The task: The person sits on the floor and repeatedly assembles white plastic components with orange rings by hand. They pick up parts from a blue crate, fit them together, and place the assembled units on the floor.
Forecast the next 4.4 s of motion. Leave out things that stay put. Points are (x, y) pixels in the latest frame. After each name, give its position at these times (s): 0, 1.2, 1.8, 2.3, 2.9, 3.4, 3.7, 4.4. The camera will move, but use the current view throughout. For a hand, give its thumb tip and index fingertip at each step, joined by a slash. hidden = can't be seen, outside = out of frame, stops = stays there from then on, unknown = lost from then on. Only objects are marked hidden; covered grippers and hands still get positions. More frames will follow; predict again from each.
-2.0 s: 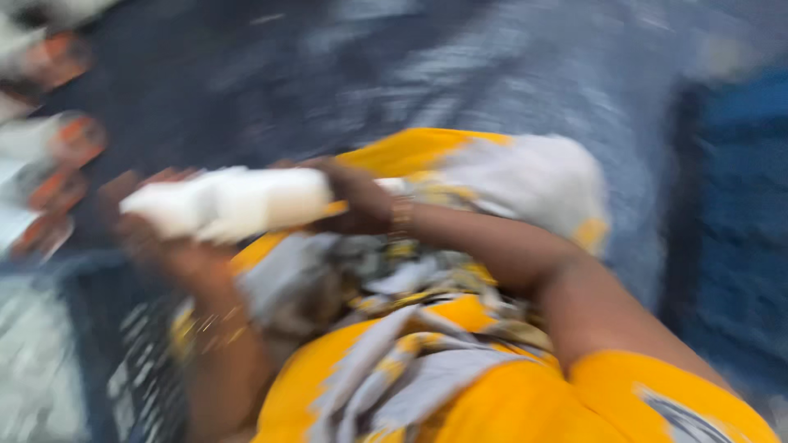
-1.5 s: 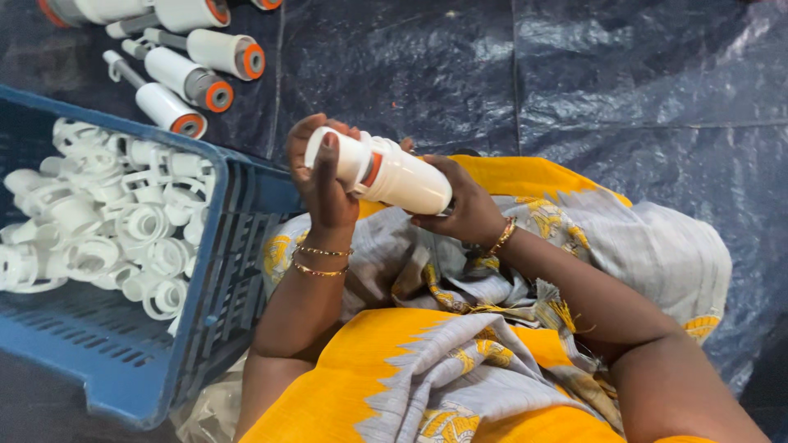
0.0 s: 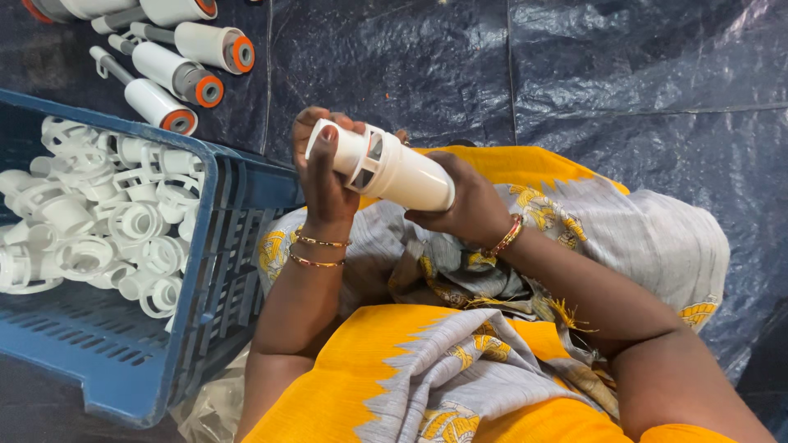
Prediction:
white valve body with grey stem and orange ring: (415, 180) (413, 168) (418, 198) (415, 194) (424, 201) (411, 197) (412, 176) (418, 188)
white slotted plastic cap: (345, 150) (341, 151) (346, 165) (341, 159) (348, 172) (330, 160) (341, 149) (354, 137)
left hand: (329, 131)/(323, 111) (314, 131)/(317, 124) (329, 147)/(328, 125) (330, 155)/(324, 126) (349, 152)/(332, 129) (307, 163)/(310, 119) (317, 136)/(312, 112) (331, 125)/(333, 99)
right hand: (409, 220)/(424, 158) (418, 188)/(429, 143) (418, 235)/(416, 177) (417, 237)/(419, 182) (423, 236)/(423, 180) (405, 237)/(420, 170) (410, 205)/(435, 148) (429, 219)/(420, 183)

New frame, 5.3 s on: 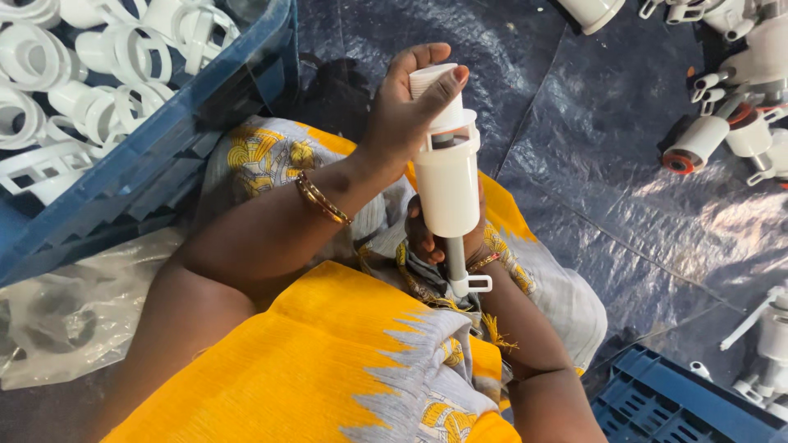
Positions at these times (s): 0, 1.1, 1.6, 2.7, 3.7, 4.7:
white valve body with grey stem and orange ring: (448, 191) (476, 185) (460, 187) (461, 146) (501, 134) (454, 161)
white slotted plastic cap: (440, 105) (419, 109) (412, 114) (466, 51) (537, 55) (514, 110)
left hand: (457, 78)/(448, 52) (433, 181)/(456, 79) (441, 172)/(440, 106) (473, 171)/(468, 119) (510, 167)/(478, 99) (459, 183)/(461, 123)
right hand: (484, 178)/(414, 216) (441, 218)/(498, 175) (424, 227)/(476, 164) (490, 146)/(466, 134) (430, 149)/(424, 129) (479, 139)/(489, 140)

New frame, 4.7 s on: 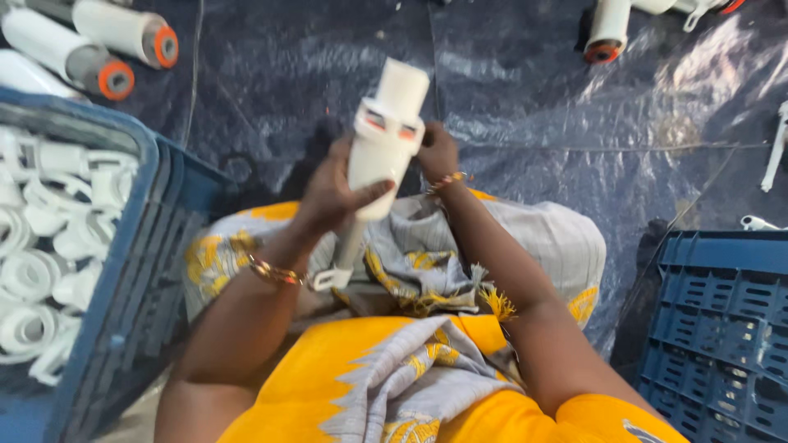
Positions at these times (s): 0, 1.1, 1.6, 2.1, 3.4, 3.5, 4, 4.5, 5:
white valve body with grey stem and orange ring: (377, 167) (376, 215) (371, 221) (377, 224) (394, 238) (500, 196) (610, 177) hidden hidden
white slotted plastic cap: (399, 98) (420, 174) (413, 185) (416, 192) (430, 195) (561, 185) (728, 214) hidden hidden
black rubber washer: hidden (464, 149) (452, 166) (440, 183) (427, 208) (537, 182) (698, 202) hidden hidden
left hand: (388, 183)/(367, 133) (382, 232)/(386, 188) (376, 237)/(389, 191) (381, 241)/(394, 200) (374, 239)/(387, 189) (369, 203)/(374, 160) (407, 210)/(405, 186) (411, 203)/(401, 161) (430, 300)/(421, 295)
right hand: (403, 134)/(413, 129) (448, 152)/(442, 148) (435, 141)/(427, 134) (440, 136)/(459, 129) (438, 223)/(430, 170) (510, 211)/(548, 155) (687, 229)/(751, 174) outside (463, 194)/(465, 172)

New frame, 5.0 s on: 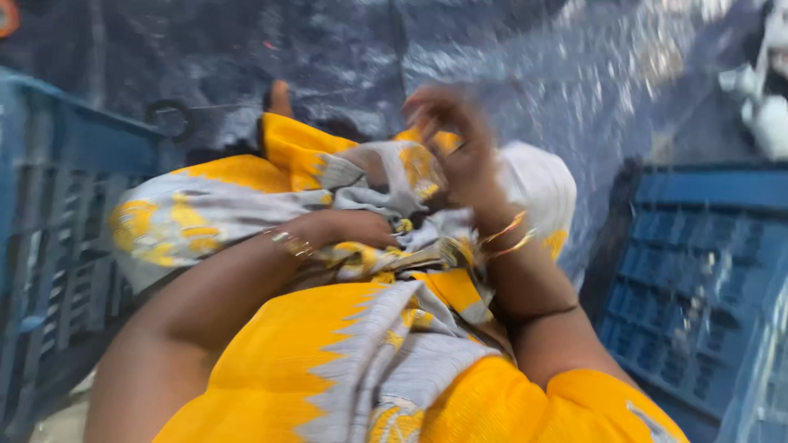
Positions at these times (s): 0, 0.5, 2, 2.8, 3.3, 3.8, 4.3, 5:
white slotted plastic cap: hidden hidden (64, 39) (317, 120) (295, 139) (343, 175) (292, 103) (368, 52)
white valve body with grey stem and orange ring: outside outside outside outside (371, 3) (446, 24) (249, 7) (296, 42)
left hand: (397, 250)/(389, 245) (398, 187)/(392, 177) (6, 39)/outside (273, 100)/(298, 91) (271, 87)/(289, 69) (387, 148)/(385, 80) (248, 33)/(238, 24) (298, 41)/(313, 31)
right hand: (419, 134)/(419, 108) (349, 147)/(343, 144) (302, 76)/(306, 65) outside (346, 29)/outside outside (323, 67)/(315, 67) (380, 65)/(385, 26)

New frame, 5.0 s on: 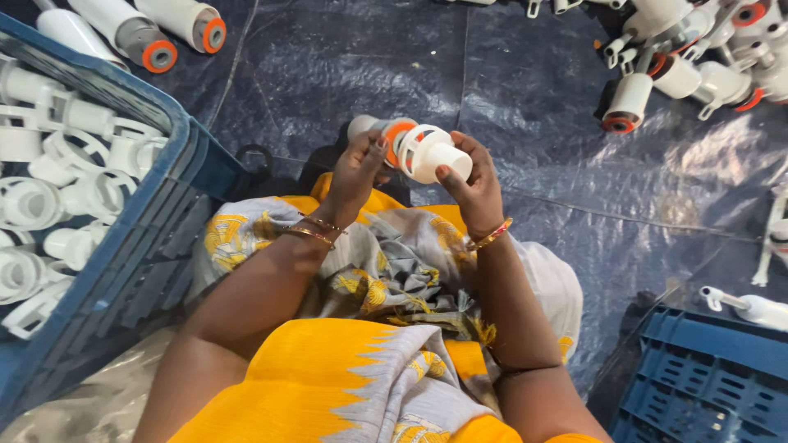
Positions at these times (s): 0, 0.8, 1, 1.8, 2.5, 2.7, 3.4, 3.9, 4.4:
white slotted plastic cap: (435, 156) (411, 164) (408, 157) (395, 187) (391, 185) (408, 169) (418, 170) (405, 163) (412, 173)
white valve body with grey stem and orange ring: (379, 135) (379, 142) (375, 121) (402, 147) (383, 146) (387, 143) (374, 146) (372, 136) (385, 131)
left hand: (384, 136)/(395, 130) (385, 158)/(385, 153) (385, 163)/(381, 145) (387, 170)/(387, 161) (385, 161)/(378, 136) (375, 149)/(387, 153) (402, 172)/(403, 154) (386, 158)/(378, 149) (391, 168)/(384, 147)
right hand: (443, 169)/(454, 140) (425, 172)/(431, 147) (426, 174)/(416, 153) (396, 208)/(405, 162) (398, 197)/(394, 159) (426, 177)/(412, 148) (437, 176)/(419, 151) (415, 177)/(414, 160) (419, 194)/(421, 157)

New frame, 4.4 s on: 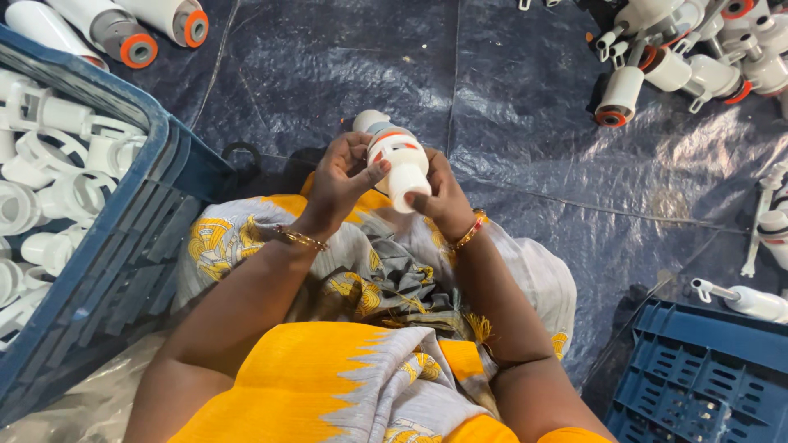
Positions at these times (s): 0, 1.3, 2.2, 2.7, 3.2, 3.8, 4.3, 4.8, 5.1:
white slotted plastic cap: (403, 170) (404, 188) (406, 236) (414, 206) (388, 236) (389, 248) (376, 254) (362, 242) (407, 181)
white valve body with grey stem and orange ring: (374, 128) (374, 149) (372, 166) (375, 157) (380, 156) (379, 157) (373, 149) (363, 141) (362, 132)
left hand: (382, 166)/(374, 143) (387, 180)/(379, 180) (403, 219)/(385, 208) (379, 188)/(387, 189) (380, 168)/(397, 176) (388, 193)/(391, 192) (351, 164)/(366, 165) (333, 136)/(339, 137) (328, 129)/(336, 122)
right hand: (411, 192)/(412, 153) (409, 195)/(405, 164) (407, 174)/(403, 188) (444, 152)/(429, 167) (447, 169)/(425, 153) (465, 168)/(443, 158) (420, 182)/(402, 180) (351, 262)/(361, 222) (440, 166)/(410, 158)

